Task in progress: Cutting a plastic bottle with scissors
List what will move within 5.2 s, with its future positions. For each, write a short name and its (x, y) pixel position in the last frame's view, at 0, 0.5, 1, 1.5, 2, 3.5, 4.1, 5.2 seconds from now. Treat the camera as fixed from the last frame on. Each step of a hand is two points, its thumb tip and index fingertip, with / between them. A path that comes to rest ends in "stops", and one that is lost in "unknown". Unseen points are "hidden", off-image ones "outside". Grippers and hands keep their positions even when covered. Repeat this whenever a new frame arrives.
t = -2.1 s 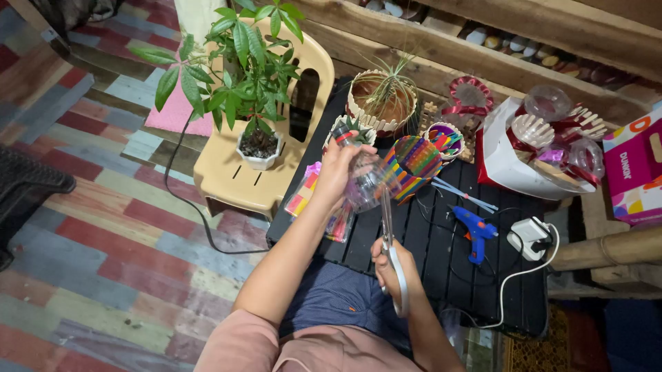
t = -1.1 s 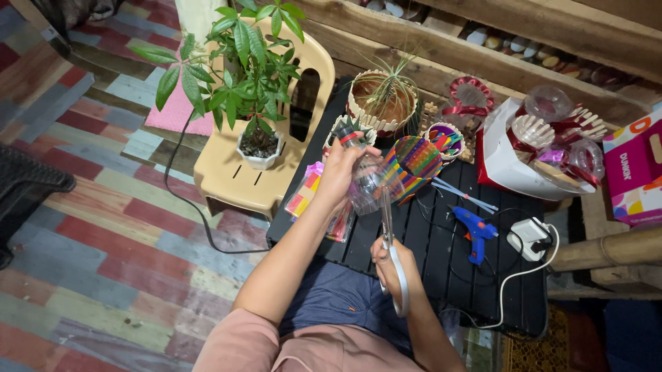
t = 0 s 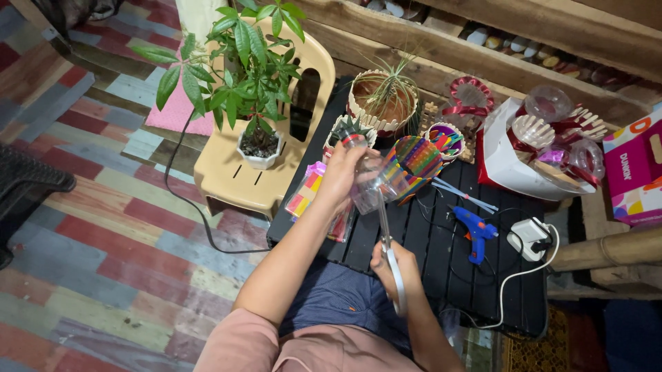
left hand: (365, 144)/(367, 143) (359, 141)/(355, 141) (362, 145)/(358, 137) (362, 146)/(359, 137) (364, 145)/(360, 136) (362, 144)/(355, 144) (361, 144)/(357, 130) (363, 147)/(356, 131)
right hand: (372, 262)/(377, 263) (380, 256)/(376, 257) (380, 251)/(372, 256) (380, 248)/(371, 257) (378, 245)/(372, 261) (381, 258)/(376, 257) (370, 257)/(372, 255) (378, 251)/(370, 258)

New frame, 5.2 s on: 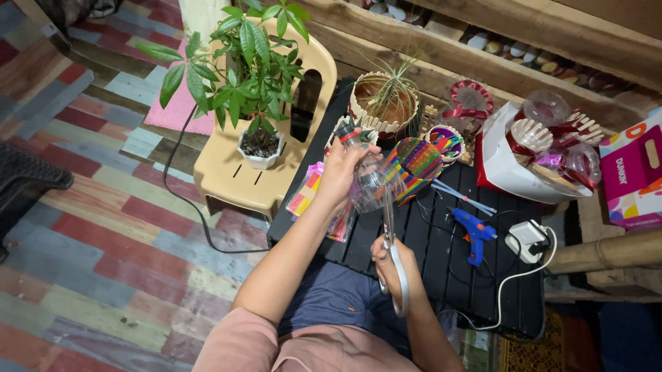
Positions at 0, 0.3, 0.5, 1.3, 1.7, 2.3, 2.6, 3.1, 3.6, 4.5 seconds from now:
clear plastic bottle top: (370, 178) (370, 178) (370, 178) (370, 177) (361, 168) (369, 176) stops
left hand: (365, 147)/(358, 131) (364, 147)/(359, 131) (365, 147)/(359, 131) (363, 149)/(362, 132) (351, 140)/(353, 125) (357, 146)/(362, 128) (358, 148)/(364, 132) stops
right hand: (379, 250)/(371, 258) (380, 249)/(372, 259) (379, 247)/(371, 262) (374, 247)/(374, 259) (374, 272)/(375, 264) (380, 263)/(374, 259) (380, 260)/(373, 259) (380, 261)/(373, 258) (374, 253)/(367, 259) (373, 247)/(367, 260)

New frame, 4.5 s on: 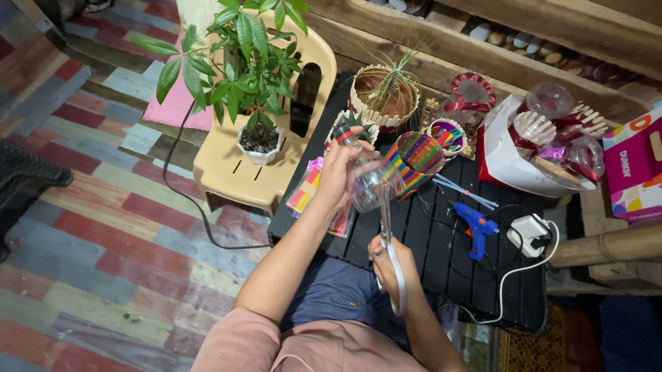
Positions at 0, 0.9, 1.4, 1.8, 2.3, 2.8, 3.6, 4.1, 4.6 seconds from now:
clear plastic bottle top: (368, 176) (367, 176) (369, 174) (373, 179) (385, 203) (384, 202) (377, 208) stops
gray-handled scissors: (387, 239) (387, 240) (389, 245) (424, 238) (421, 215) (418, 221) stops
left hand: (358, 147)/(360, 128) (358, 146)/(360, 127) (358, 147)/(360, 132) (366, 145)/(372, 134) (381, 160)/(393, 152) (376, 156)/(379, 149) (366, 159)/(372, 151) (365, 160)/(367, 164) (366, 161)/(370, 170)
right hand: (375, 244)/(368, 257) (372, 244)/(369, 261) (377, 249)/(376, 264) (411, 239)/(403, 250) (410, 213)/(414, 211) (412, 217)/(415, 216) (400, 226)/(400, 215) stops

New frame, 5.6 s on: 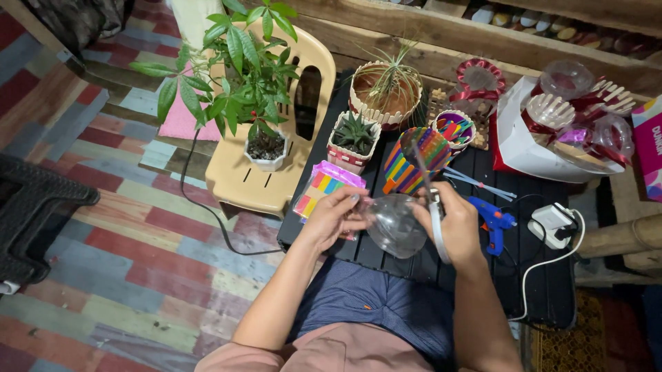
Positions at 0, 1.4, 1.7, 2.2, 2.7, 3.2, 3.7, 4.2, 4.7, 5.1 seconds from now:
clear plastic bottle top: (393, 222) (384, 209) (385, 214) (386, 206) (377, 184) (350, 172) (359, 177) (360, 177) (361, 178) (365, 182)
gray-handled scissors: (433, 199) (441, 190) (443, 196) (439, 237) (422, 204) (402, 234) (387, 248) stops
left hand: (357, 200)/(365, 193) (369, 241)/(365, 205) (338, 202)/(374, 211) (352, 184)/(369, 177) (340, 158)/(350, 139) (314, 143)/(336, 133) (324, 147)/(344, 141) (324, 145)/(347, 139) (323, 148)/(345, 140) (330, 150)/(351, 141)
right hand: (412, 204)/(420, 193) (418, 195)/(421, 186) (417, 205)/(419, 197) (412, 233)/(417, 230) (400, 203)/(404, 196) (391, 245)/(383, 232) (377, 258)/(370, 241) (378, 250)/(375, 257) (376, 257)/(375, 262) (373, 256)/(378, 261)

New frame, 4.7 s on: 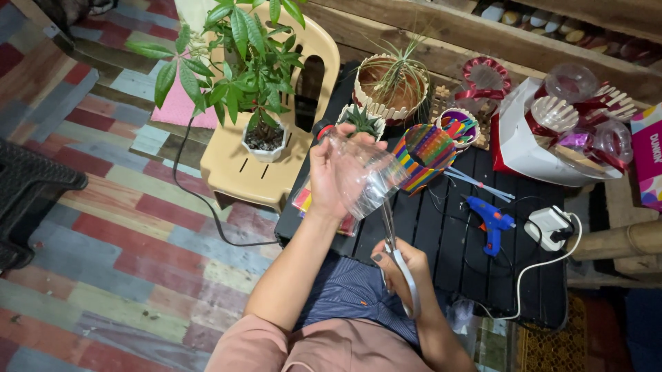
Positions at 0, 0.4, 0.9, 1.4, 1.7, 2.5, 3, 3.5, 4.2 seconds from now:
left hand: (328, 140)/(352, 133) (336, 143)/(358, 135) (332, 149)/(352, 136) (333, 145)/(355, 137) (322, 145)/(348, 133) (335, 134)/(361, 131) (338, 131)/(364, 128) stops
right hand: (376, 253)/(375, 258) (373, 252)/(377, 258) (371, 251)/(375, 256) (371, 251)/(376, 256) (368, 259)/(383, 245) (384, 264)/(378, 262) (386, 261)/(387, 264) (385, 268)/(383, 263) (378, 260)/(386, 267)

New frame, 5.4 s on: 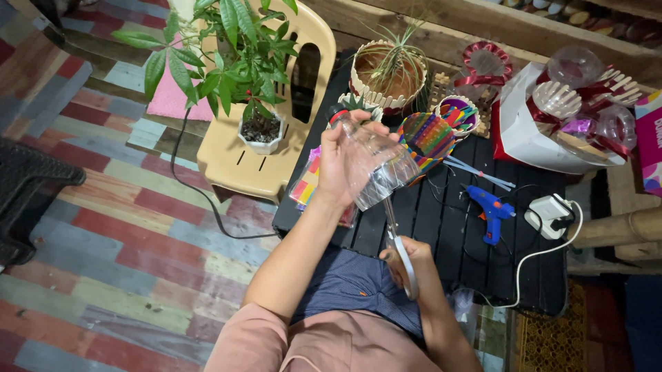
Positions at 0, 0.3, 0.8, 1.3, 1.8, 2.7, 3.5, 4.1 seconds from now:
clear plastic bottle top: (375, 163) (386, 166) (388, 168) (381, 167) (374, 166) (383, 172) (390, 178) (377, 166)
gray-handled scissors: (394, 234) (401, 235) (401, 239) (402, 245) (402, 250) (398, 239) (444, 215) (399, 239)
left hand: (343, 124)/(367, 119) (354, 125)/(378, 123) (356, 129)/(381, 125) (347, 128)/(371, 124) (339, 127)/(364, 121) (348, 134)/(373, 128) (352, 138)/(381, 130) (342, 129)/(365, 123)
right hand: (381, 251)/(382, 256) (387, 251)/(387, 258) (391, 256)/(386, 258) (386, 268)/(394, 267) (385, 264)/(394, 273) (386, 255)/(387, 262) (415, 223)/(405, 225) (387, 260)/(390, 263)

